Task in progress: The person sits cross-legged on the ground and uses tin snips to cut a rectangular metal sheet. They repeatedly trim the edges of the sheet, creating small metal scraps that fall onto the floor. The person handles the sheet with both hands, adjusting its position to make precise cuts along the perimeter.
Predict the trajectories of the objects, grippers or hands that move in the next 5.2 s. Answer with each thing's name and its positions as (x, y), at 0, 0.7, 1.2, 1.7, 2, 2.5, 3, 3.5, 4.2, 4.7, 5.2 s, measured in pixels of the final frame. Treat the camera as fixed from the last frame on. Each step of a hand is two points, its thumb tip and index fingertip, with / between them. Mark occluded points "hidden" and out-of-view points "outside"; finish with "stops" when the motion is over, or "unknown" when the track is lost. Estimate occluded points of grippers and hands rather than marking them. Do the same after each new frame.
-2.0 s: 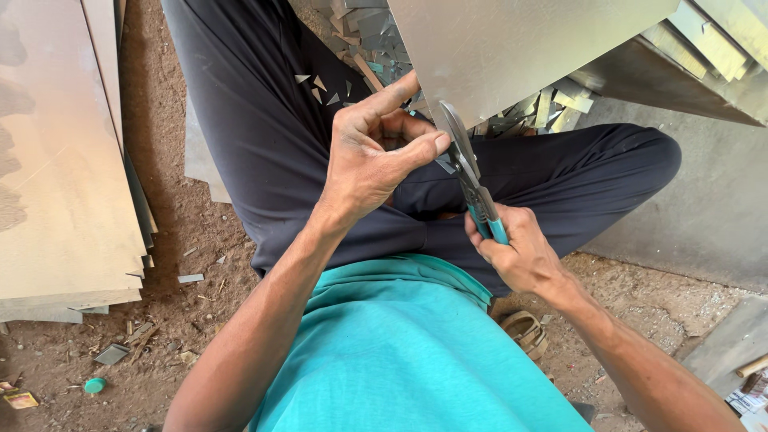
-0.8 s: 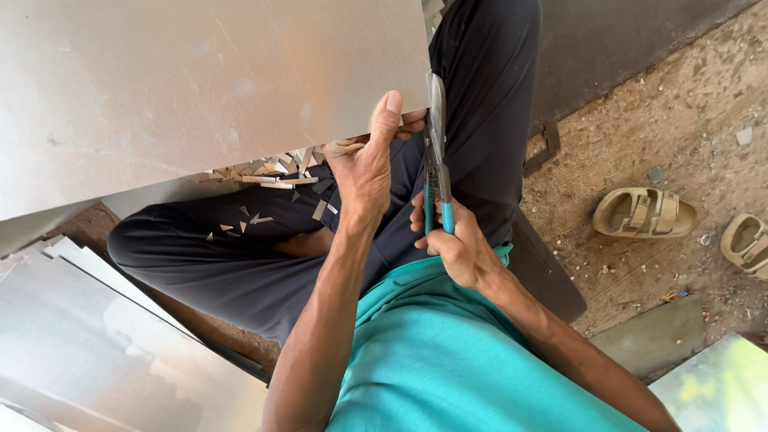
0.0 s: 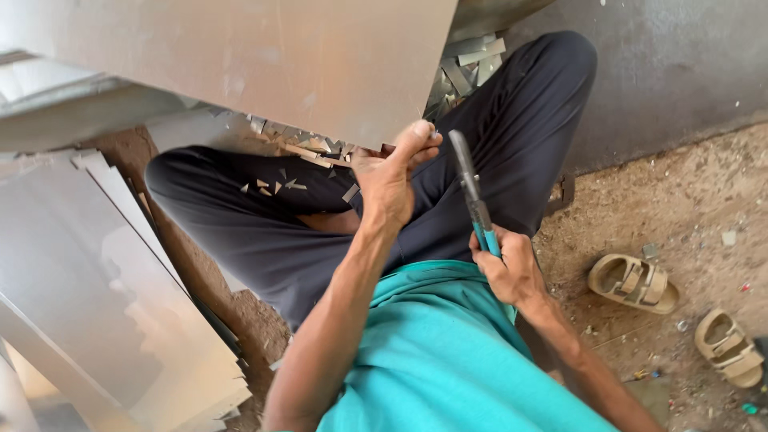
teal-handled tin snips: (473, 194) (427, 179) (401, 185) (435, 187) (421, 178) (324, 165) (381, 147) (455, 196) (417, 169) (414, 165) (463, 168)
rectangular metal sheet: (264, 54) (247, 80) (105, 298) (126, 304) stops
rectangular metal sheet with gray stain: hidden outside outside outside outside outside outside (383, 44) (396, 57) (398, 69) (281, 93)
left hand: (422, 130)/(412, 125) (112, 131)/(156, 140) (129, 282)/(144, 278) unknown
right hand: (480, 249)/(475, 249) (447, 234)/(444, 231) (435, 234)/(429, 232) (455, 238)/(446, 233) (450, 226)/(438, 222) (382, 198)/(367, 189) (441, 169)/(444, 168) (486, 248)/(474, 242) (461, 225)/(445, 214) (458, 210)/(455, 209) (461, 246)/(446, 229)

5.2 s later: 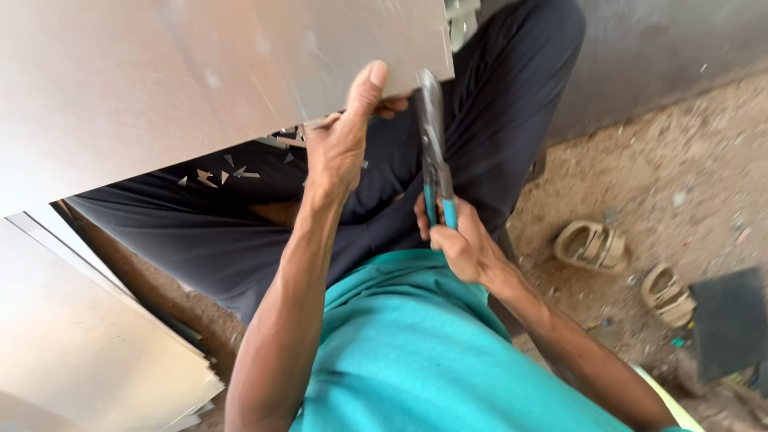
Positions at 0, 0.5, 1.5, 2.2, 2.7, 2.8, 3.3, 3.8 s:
teal-handled tin snips: (436, 154) (429, 156) (362, 161) (456, 151) (457, 146) (456, 149) (466, 177) (453, 163)
rectangular metal sheet with gray stain: (216, 72) (220, 88) outside (287, 44) (228, 41) (227, 42) (199, 36) (238, 6)
left hand: (379, 77)/(389, 73) (383, 81)/(385, 72) (282, 160)/(241, 109) (343, 87)/(340, 96) (439, 78)/(440, 79) (437, 79)/(439, 80) (421, 95)/(408, 96) (348, 58)/(359, 59)
right hand: (437, 238)/(420, 220) (430, 237)/(416, 230) (406, 222)/(393, 210) (458, 234)/(440, 218) (444, 229)/(428, 199) (443, 224)/(429, 208) (480, 224)/(475, 222) (456, 231)/(449, 231)

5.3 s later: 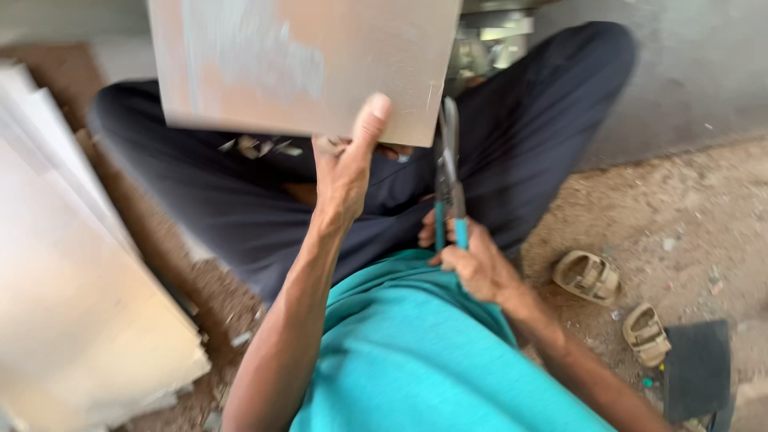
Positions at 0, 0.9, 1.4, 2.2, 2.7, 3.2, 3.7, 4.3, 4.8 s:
teal-handled tin snips: (450, 180) (435, 179) (438, 162) (393, 131) (392, 125) (430, 146) (444, 155) (494, 181) (486, 170)
rectangular metal sheet with gray stain: (306, 62) (297, 98) (301, 86) outside outside (402, 24) (398, 29) (374, 25) (361, 37)
left hand: (369, 107)/(375, 133) (409, 120)/(410, 116) (394, 126)/(395, 128) (294, 121)/(264, 77) (284, 127)/(260, 88) (379, 110)/(370, 88) (377, 114)/(365, 76) (359, 99)/(365, 67) (448, 106)/(462, 109)
right hand: (446, 254)/(426, 223) (422, 241)/(412, 232) (430, 218)/(425, 210) (432, 201)/(408, 177) (439, 182)/(431, 177) (450, 225)/(427, 191) (465, 227)/(452, 218) (484, 243)/(471, 236) (475, 244)/(454, 214)

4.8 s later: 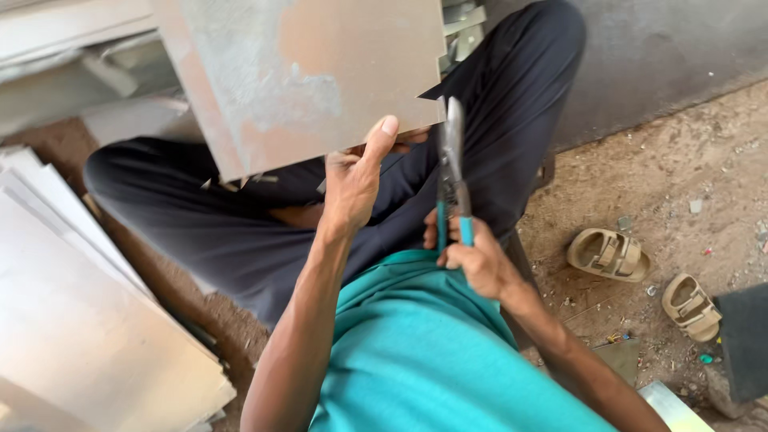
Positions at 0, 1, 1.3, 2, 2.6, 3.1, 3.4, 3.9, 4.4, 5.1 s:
teal-handled tin snips: (452, 178) (451, 175) (390, 207) (389, 193) (348, 184) (387, 171) (386, 165) (310, 168) (344, 179) (371, 166)
rectangular metal sheet with gray stain: (306, 74) (323, 78) (379, 75) (339, 19) (73, 263) (43, 335) stops
rectangular metal sheet: hidden hidden hidden hidden outside outside outside outside (281, 26) (211, 121)
left hand: (391, 127)/(408, 125) (382, 114)/(380, 107) (285, 171)/(279, 153) (241, 53)/(252, 62) (45, 362)/outside unknown
right hand: (453, 253)/(430, 225) (452, 246)/(439, 240) (432, 272)/(408, 252) (426, 245)/(423, 243) (395, 221)/(394, 222) (423, 216)/(422, 214) (416, 223)/(409, 218) (347, 231)/(337, 218) (384, 226)/(382, 219) (383, 248)/(363, 207)

